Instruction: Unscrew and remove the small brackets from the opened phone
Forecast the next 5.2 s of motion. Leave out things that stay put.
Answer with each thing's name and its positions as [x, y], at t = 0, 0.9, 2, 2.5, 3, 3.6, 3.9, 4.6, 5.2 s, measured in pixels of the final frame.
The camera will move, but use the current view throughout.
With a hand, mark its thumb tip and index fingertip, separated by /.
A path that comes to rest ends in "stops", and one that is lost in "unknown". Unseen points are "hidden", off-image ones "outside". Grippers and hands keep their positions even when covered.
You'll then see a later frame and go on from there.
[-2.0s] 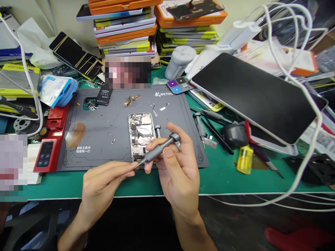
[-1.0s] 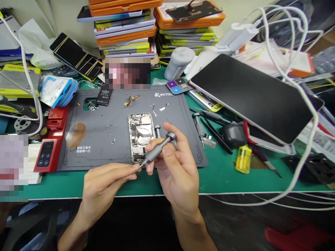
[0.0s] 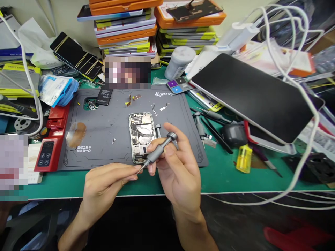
grey precision screwdriver: [158, 151] [159, 151] [155, 148] [148, 149] [146, 149] stops
left hand: [131, 174]/[143, 168] [128, 161]/[135, 154] stops
right hand: [169, 146]/[166, 127] [152, 155]/[176, 140] [149, 153]/[163, 137] [146, 152]/[152, 138] [152, 151]/[147, 136] [152, 148]/[144, 135] [155, 149]/[145, 135] [156, 147]/[148, 131] [150, 149]/[151, 133]

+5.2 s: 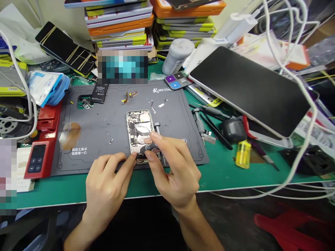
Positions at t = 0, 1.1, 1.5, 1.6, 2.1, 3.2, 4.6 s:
grey precision screwdriver: [147, 148] [145, 150] [147, 149] [148, 149] [149, 149] [160, 151] [162, 158]
left hand: [128, 162]/[134, 155] [129, 163]/[135, 157] [129, 162]/[135, 156] [129, 162]/[135, 156] [129, 163]/[136, 156] [130, 166]/[135, 163] [136, 168]/[139, 168]
right hand: [150, 150]/[152, 134] [151, 154]/[146, 139] [153, 152]/[148, 137] [153, 153]/[149, 136] [153, 153]/[151, 136] [155, 153]/[181, 137] [158, 165]/[185, 140]

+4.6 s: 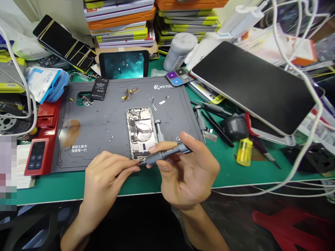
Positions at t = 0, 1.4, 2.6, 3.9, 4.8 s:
grey precision screwdriver: [162, 155] [151, 148] [140, 150] [187, 155] [185, 155]
left hand: [135, 165]/[139, 165] [121, 160]/[122, 172] [117, 157]/[115, 157] [115, 150]/[117, 146] [128, 145]/[126, 145]
right hand: [158, 162]/[186, 137] [146, 154]/[160, 134] [150, 151]/[146, 139] [171, 155]/[239, 143] [169, 156]/[236, 142]

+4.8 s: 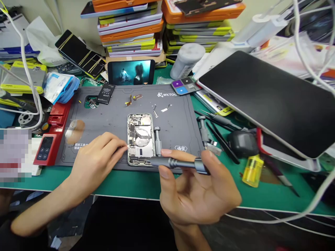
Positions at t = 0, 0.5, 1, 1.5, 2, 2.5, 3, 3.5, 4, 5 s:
grey precision screwdriver: [172, 163] [171, 160] [172, 158] [173, 141] [122, 122] [119, 128] [148, 114] [146, 125] [144, 127] [148, 126]
left hand: [125, 148]/[124, 147] [131, 148]/[129, 148] [131, 153]/[128, 147] [132, 167]/[122, 170] [128, 170]/[111, 181] [125, 164]/[105, 175] [129, 157]/[129, 165] [130, 156]/[136, 155] [131, 150]/[130, 154] [130, 151]/[132, 152]
right hand: [161, 162]/[210, 156] [158, 162]/[207, 154] [159, 160]/[210, 151] [166, 146]/[205, 110] [123, 127]/[127, 116] [123, 130]/[126, 127] [150, 112]/[155, 94] [150, 121]/[151, 99] [149, 126]/[151, 101] [146, 129]/[155, 98]

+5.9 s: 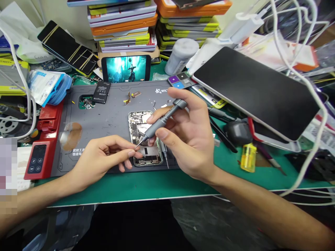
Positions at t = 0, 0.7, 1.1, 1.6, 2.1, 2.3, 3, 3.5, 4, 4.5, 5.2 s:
grey precision screwdriver: [159, 124] [156, 123] [155, 123] [156, 123] [156, 123] [155, 122] [157, 122] [164, 125] [150, 136] [148, 136] [144, 140]
left hand: [138, 152]/[136, 153] [137, 151]/[136, 152] [137, 151]/[137, 152] [137, 152]/[138, 151] [138, 152]/[138, 151] [138, 151]/[139, 151] [139, 154]/[141, 152] [139, 172]/[146, 168] [132, 159]/[134, 149] stops
right hand: [157, 130]/[167, 95] [153, 127]/[161, 94] [152, 129]/[159, 95] [156, 128]/[159, 94] [155, 129]/[159, 95] [154, 128]/[159, 96] [156, 129]/[158, 93] [156, 134]/[175, 93] [147, 146]/[149, 119] [147, 145]/[141, 120] [156, 140]/[136, 129]

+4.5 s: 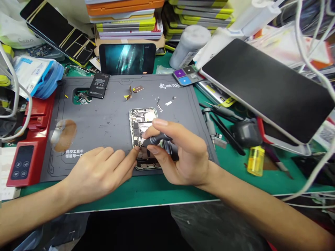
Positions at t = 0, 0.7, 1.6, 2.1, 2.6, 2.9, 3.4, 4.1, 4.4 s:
grey precision screwdriver: [155, 140] [149, 145] [150, 136] [153, 131] [133, 142] [133, 144] [138, 138] [162, 122] [157, 123]
left hand: [132, 162]/[134, 153] [132, 161]/[134, 153] [132, 162]/[134, 152] [133, 170]/[136, 160] [132, 179]/[119, 183] [133, 177]/[118, 183] [135, 177]/[119, 183] [132, 155]/[138, 153] [135, 156]/[140, 152]
right hand: [151, 149]/[151, 121] [162, 143]/[142, 132] [151, 139]/[142, 115] [152, 140]/[161, 128] [140, 146]/[134, 149] [139, 146]/[130, 149] [140, 140]/[137, 139] [160, 124]/[163, 87] [158, 126]/[159, 89]

